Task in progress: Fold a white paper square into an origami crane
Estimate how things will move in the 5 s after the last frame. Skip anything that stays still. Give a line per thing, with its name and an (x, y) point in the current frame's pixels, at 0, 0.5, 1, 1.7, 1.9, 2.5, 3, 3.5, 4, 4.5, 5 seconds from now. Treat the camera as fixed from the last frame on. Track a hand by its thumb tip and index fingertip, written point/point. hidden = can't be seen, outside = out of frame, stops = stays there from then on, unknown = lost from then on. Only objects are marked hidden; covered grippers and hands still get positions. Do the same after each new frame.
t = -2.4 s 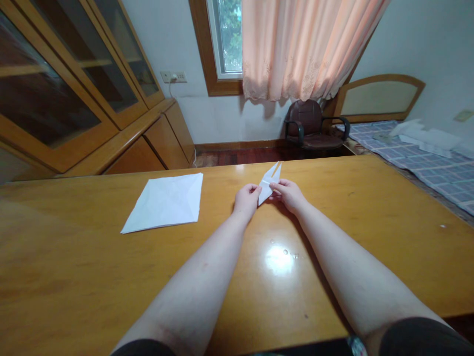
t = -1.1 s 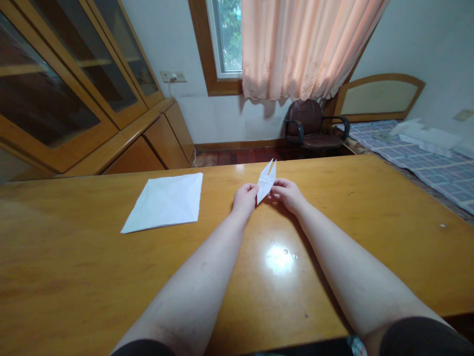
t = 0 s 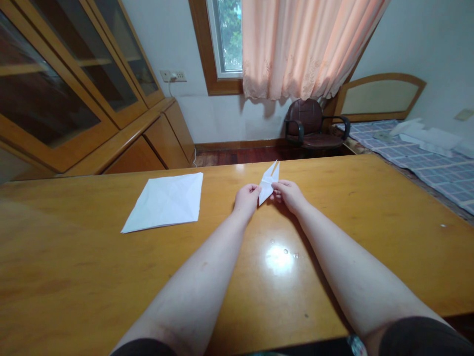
white origami crane: (267, 185) (267, 185) (267, 185) (263, 189) (264, 189) (263, 189) (264, 189) (265, 189) (267, 191) (271, 196) (271, 200)
left hand: (261, 188)/(262, 192) (261, 188)/(262, 192) (264, 191)/(260, 190) (261, 187)/(264, 189) (262, 187)/(264, 188) (260, 187)/(263, 188) (263, 187)/(264, 188) (264, 187)/(264, 192) (264, 186)/(265, 192) (264, 186)/(266, 183) (259, 188)/(261, 181)
right hand: (271, 184)/(273, 192) (270, 185)/(274, 192) (270, 183)/(272, 188) (265, 191)/(271, 197) (269, 184)/(272, 194) (267, 189)/(271, 197) (268, 190)/(271, 196) (269, 186)/(273, 194) (268, 187)/(272, 195) (269, 192)/(267, 194) (267, 196)/(268, 198)

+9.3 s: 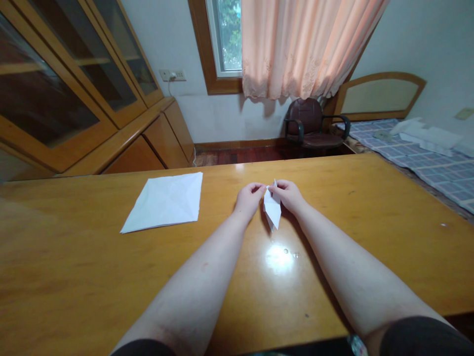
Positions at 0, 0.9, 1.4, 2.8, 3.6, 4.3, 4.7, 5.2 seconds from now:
white origami crane: (272, 205) (272, 205) (272, 207) (277, 195) (270, 185) stops
left hand: (265, 187)/(266, 189) (264, 190)/(265, 193) (266, 189)/(266, 194) (271, 197)/(272, 189) (263, 188)/(258, 184) (271, 190)/(266, 179) (265, 187)/(264, 181) (262, 183)/(264, 183)
right hand: (268, 188)/(270, 193) (270, 187)/(272, 192) (269, 189)/(270, 194) (279, 175)/(278, 183) (277, 179)/(276, 183) (269, 187)/(269, 189) stops

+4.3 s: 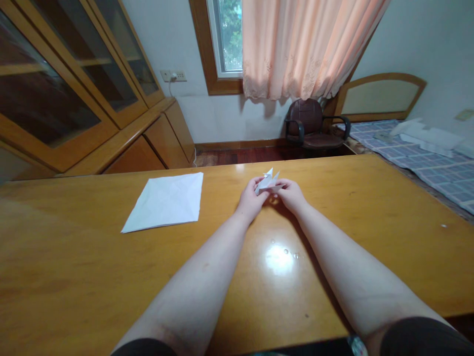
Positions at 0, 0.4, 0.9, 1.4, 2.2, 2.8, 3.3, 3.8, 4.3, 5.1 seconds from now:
white origami crane: (268, 183) (271, 184) (269, 185) (264, 187) (267, 189) (269, 183) (298, 173) (320, 165) (322, 164) (332, 163)
left hand: (271, 190)/(266, 180) (266, 187)/(264, 181) (263, 183)/(265, 184) (257, 183)/(257, 184) (263, 192)/(265, 184) (264, 187)/(262, 179) (259, 185)/(258, 182) (259, 186)/(260, 182) (259, 186)/(260, 183) (242, 174)/(245, 170)
right hand: (269, 188)/(270, 189) (273, 184)/(272, 185) (270, 186)/(270, 189) (271, 183)/(272, 186) (271, 184)/(271, 187) (271, 185)/(272, 189) (299, 175)/(298, 179) (325, 168)/(325, 170) (323, 168)/(328, 166) (312, 176)/(311, 186)

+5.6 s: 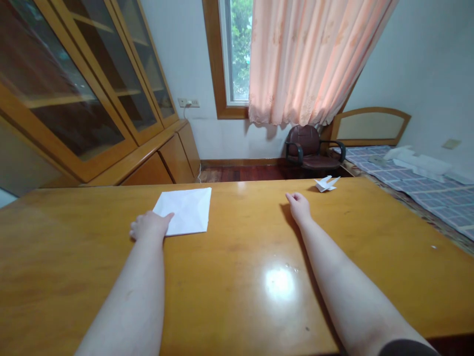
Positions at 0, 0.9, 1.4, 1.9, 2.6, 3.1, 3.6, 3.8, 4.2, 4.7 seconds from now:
creased white paper square: (184, 211) (184, 211) (184, 211) (184, 211) (184, 211) (180, 208) (178, 201) (171, 189) (251, 197) (254, 217)
left hand: (173, 213)/(152, 218) (170, 210)/(151, 212) (170, 211)/(151, 212) (170, 211)/(151, 213) (168, 212)/(149, 215) (160, 216)/(149, 208) (154, 207)/(150, 208) (149, 199)/(145, 198) (224, 200)/(224, 203) (240, 214)/(244, 207)
right hand: (287, 193)/(292, 203) (324, 186)/(328, 183) (318, 186)/(318, 188) (314, 187)/(316, 188) (318, 186)/(318, 186) (327, 186)/(327, 186) (352, 192)/(348, 194) (360, 196)/(352, 195) (353, 199)/(342, 194) (259, 206)/(256, 200)

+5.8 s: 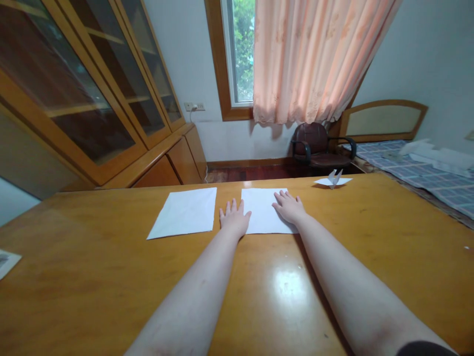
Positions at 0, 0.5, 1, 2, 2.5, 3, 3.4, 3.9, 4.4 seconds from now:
creased white paper square: (266, 211) (265, 210) (268, 210) (255, 191) (258, 191) (257, 195) (258, 199) stops
left hand: (249, 212)/(242, 201) (243, 203)/(244, 194) (255, 220)/(258, 207) (240, 203)/(235, 206) (243, 206)/(238, 204) (239, 206)/(235, 201) (239, 208)/(230, 194) (264, 222)/(266, 209) (270, 226)/(267, 209)
right hand: (273, 204)/(274, 194) (272, 204)/(274, 194) (273, 204)/(274, 195) (276, 198)/(277, 201) (279, 196)/(283, 199) (280, 199)/(284, 200) (280, 203)/(283, 198) (276, 203)/(273, 198) (265, 207)/(259, 202)

